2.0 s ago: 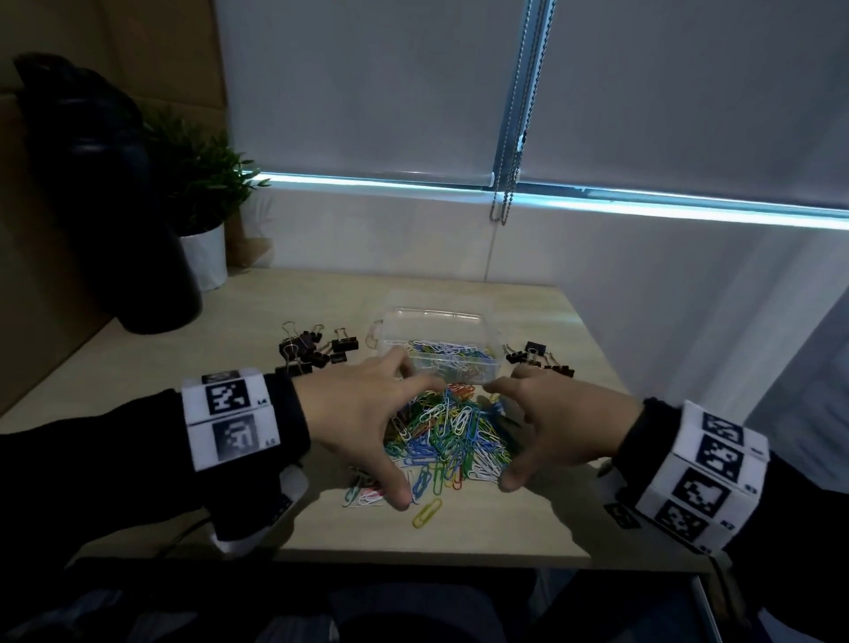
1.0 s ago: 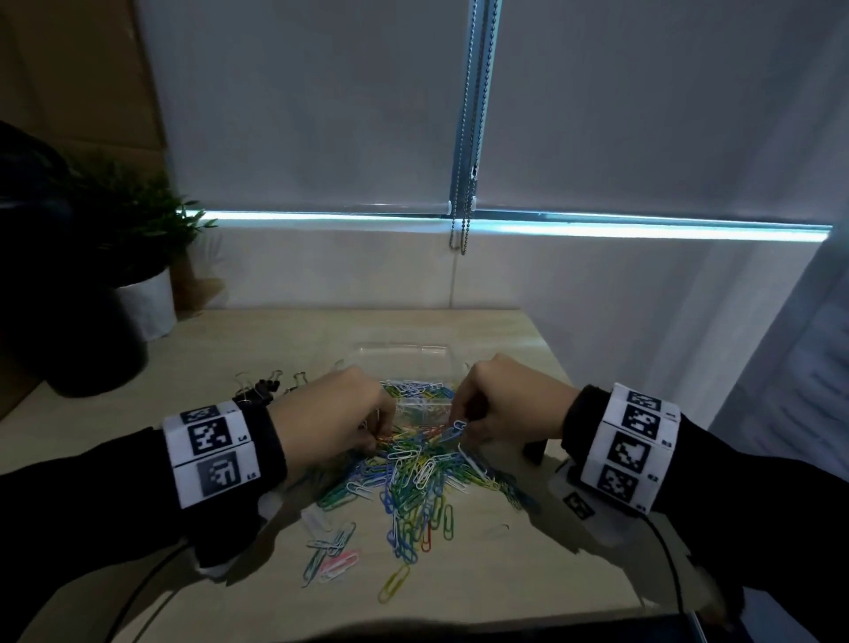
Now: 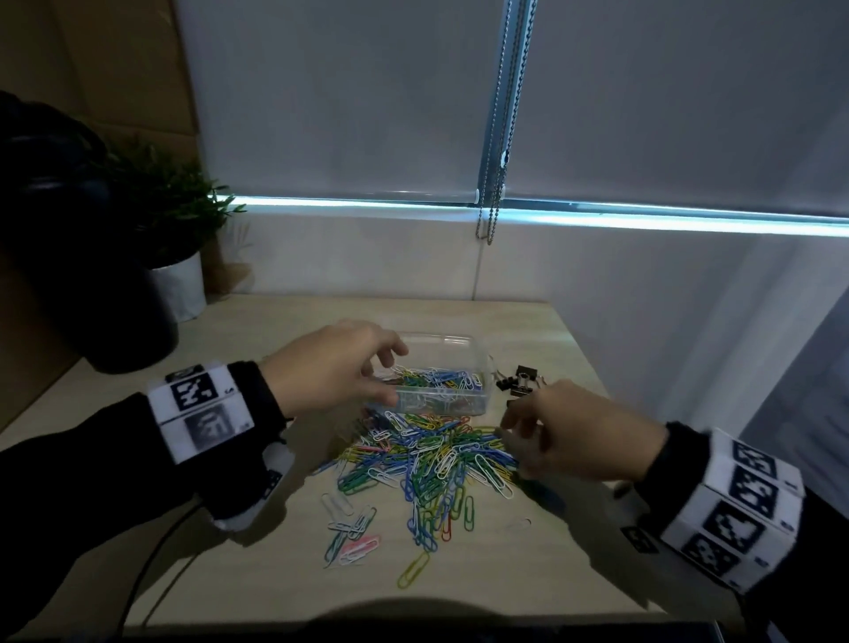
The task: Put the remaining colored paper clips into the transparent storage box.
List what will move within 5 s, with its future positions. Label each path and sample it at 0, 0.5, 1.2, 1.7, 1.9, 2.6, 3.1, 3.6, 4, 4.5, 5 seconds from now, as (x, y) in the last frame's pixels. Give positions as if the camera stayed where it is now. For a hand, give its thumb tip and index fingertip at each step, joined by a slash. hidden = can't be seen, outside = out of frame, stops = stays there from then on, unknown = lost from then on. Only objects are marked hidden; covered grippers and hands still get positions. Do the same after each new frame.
pile of colored paper clips: (427, 464) (432, 466) (442, 470) (432, 467) (433, 464) (437, 472) (435, 445) (431, 469) stops
left hand: (405, 403)/(411, 352) (404, 486)/(433, 397) (411, 488)/(423, 478) (372, 504)/(395, 446) (367, 506)/(390, 421) (409, 588)/(448, 421) (430, 467)/(438, 407) (408, 430)/(423, 419) (419, 343)/(428, 330) (407, 390)/(419, 374) (392, 442)/(399, 410)
right hand: (503, 457)/(500, 431) (456, 462)/(451, 419) (497, 496)/(484, 506) (501, 514)/(504, 486) (506, 497)/(523, 452) (468, 553)/(450, 405) (454, 453)/(452, 430) (461, 345)/(455, 346) (461, 377)/(459, 377) (454, 474)/(436, 431) (460, 360)/(458, 357)

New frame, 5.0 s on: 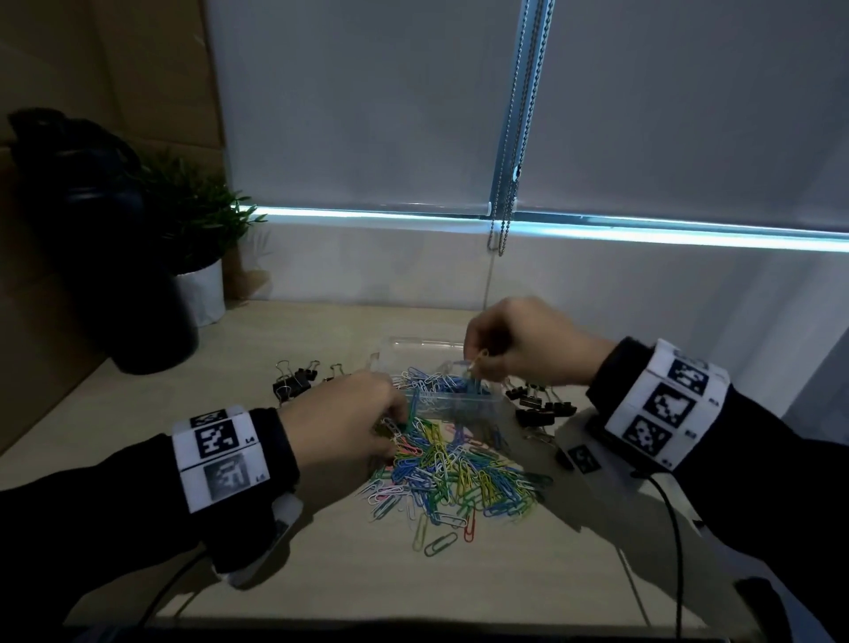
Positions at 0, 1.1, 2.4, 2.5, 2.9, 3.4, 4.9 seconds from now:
pile of colored paper clips: (454, 473) (432, 476) (443, 489) stops
left hand: (402, 447)/(409, 416) (424, 522)/(447, 437) (415, 397)/(425, 379) (414, 398)/(423, 381) (369, 422)/(368, 432) (370, 445)/(405, 431) (371, 575)/(371, 547)
right hand: (470, 368)/(469, 365) (449, 502)/(442, 448) (467, 404)/(451, 380) (454, 406)/(445, 391) (475, 348)/(473, 351) (473, 440)/(465, 440) (483, 626)/(455, 595)

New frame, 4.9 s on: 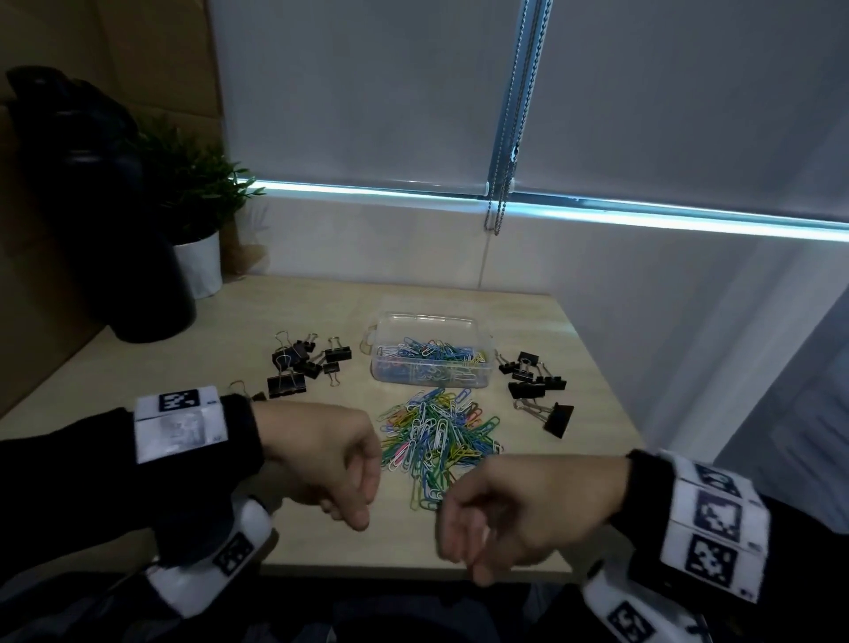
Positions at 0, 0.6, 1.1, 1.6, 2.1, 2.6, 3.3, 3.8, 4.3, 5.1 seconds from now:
left hand: (369, 527)/(369, 503) (390, 481)/(400, 417) (432, 476)/(448, 386) (420, 403)/(424, 383) (428, 312)/(428, 296) (364, 378)/(374, 378) (352, 456)/(375, 418) (400, 441)/(424, 389) (432, 460)/(448, 398) (426, 402)/(420, 390)
right hand: (474, 570)/(449, 544) (465, 503)/(472, 415) (443, 473)/(446, 411) (471, 376)/(467, 366) (465, 337)/(455, 340) (474, 403)/(438, 399) (492, 440)/(479, 389) (485, 464)/(477, 400) (447, 455)/(449, 417) (455, 332)/(457, 309)

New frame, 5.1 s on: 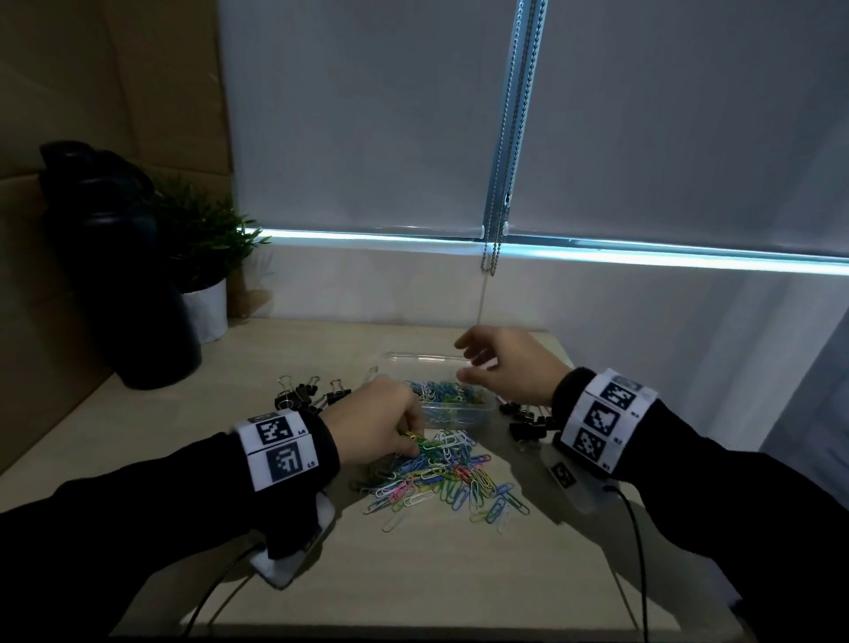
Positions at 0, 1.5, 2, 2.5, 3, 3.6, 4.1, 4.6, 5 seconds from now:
pile of colored paper clips: (444, 477) (444, 477) (444, 477) (419, 487) (428, 476) (439, 471) stops
left hand: (426, 446)/(421, 433) (372, 497)/(380, 450) (368, 526)/(378, 439) (400, 501)/(400, 441) (426, 489)/(432, 448) (422, 456)/(424, 448) (428, 432)/(427, 429) (428, 424)/(432, 422) (429, 428)/(433, 425)
right hand: (454, 374)/(456, 351) (482, 436)/(444, 430) (451, 448)/(421, 436) (452, 451)/(423, 438) (444, 474)/(436, 452) (461, 403)/(452, 398) (470, 468)/(471, 430) (480, 468)/(475, 449) (464, 372)/(454, 365)

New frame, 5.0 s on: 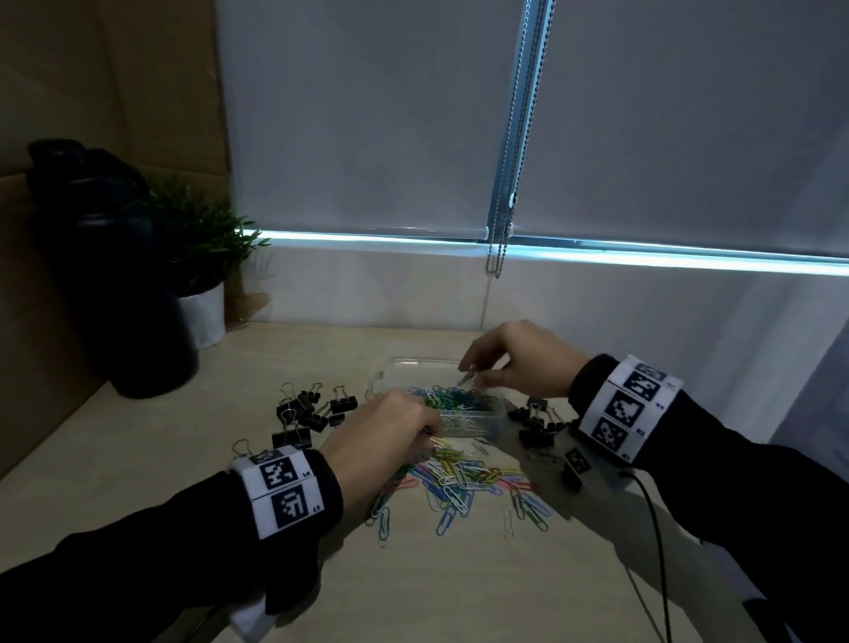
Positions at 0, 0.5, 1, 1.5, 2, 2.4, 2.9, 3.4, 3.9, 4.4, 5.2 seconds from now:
pile of colored paper clips: (458, 480) (458, 480) (476, 476) (468, 474) (446, 488) (446, 488) (446, 488) (448, 491) (443, 484) (457, 498) (457, 498)
left hand: (439, 437)/(442, 434) (420, 384)/(422, 382) (470, 515)/(478, 437) (453, 478)/(456, 463) (443, 443)/(445, 434) (443, 361)/(446, 352) (349, 493)/(364, 433) (412, 502)/(422, 438) (448, 517)/(442, 462) (437, 474)/(428, 466) (385, 537)/(406, 450)
right hand: (475, 379)/(464, 372) (518, 470)/(512, 466) (500, 452)/(488, 451) (478, 506)/(484, 469) (488, 481)/(492, 472) (471, 378)/(472, 373) (544, 537)/(548, 486) (477, 488)/(474, 454) (451, 495)/(443, 463) (471, 446)/(469, 441) (512, 559)/(507, 494)

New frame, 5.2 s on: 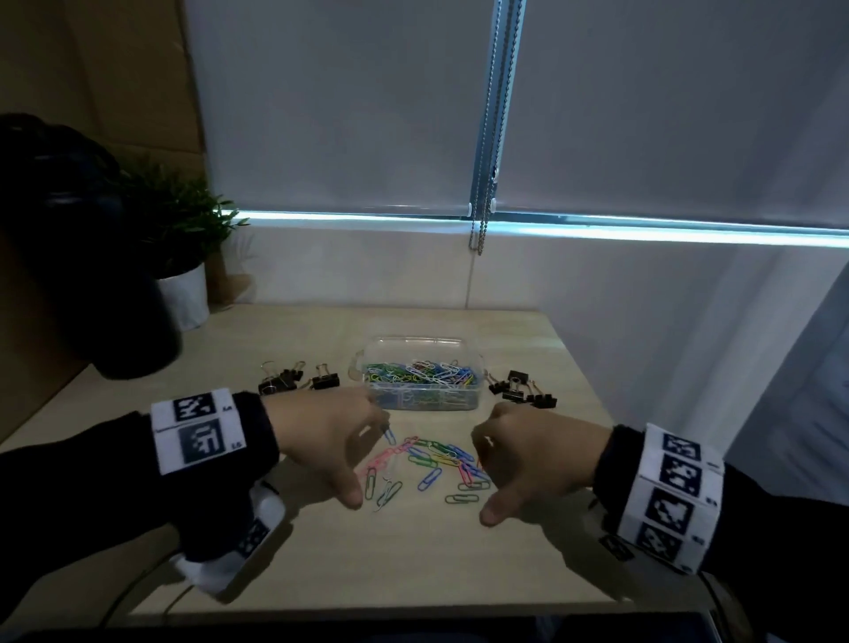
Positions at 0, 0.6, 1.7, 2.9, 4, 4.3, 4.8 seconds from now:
left hand: (362, 505)/(385, 424) (421, 461)/(419, 441) (390, 468)/(389, 435) (401, 442)/(398, 449) (324, 375)/(364, 381) (338, 382)/(369, 388) (342, 387)/(384, 393)
right hand: (483, 522)/(483, 463) (448, 447)/(448, 444) (485, 448)/(481, 436) (443, 386)/(434, 393) (423, 458)/(411, 454) (426, 432)/(422, 431) (349, 394)/(345, 383)

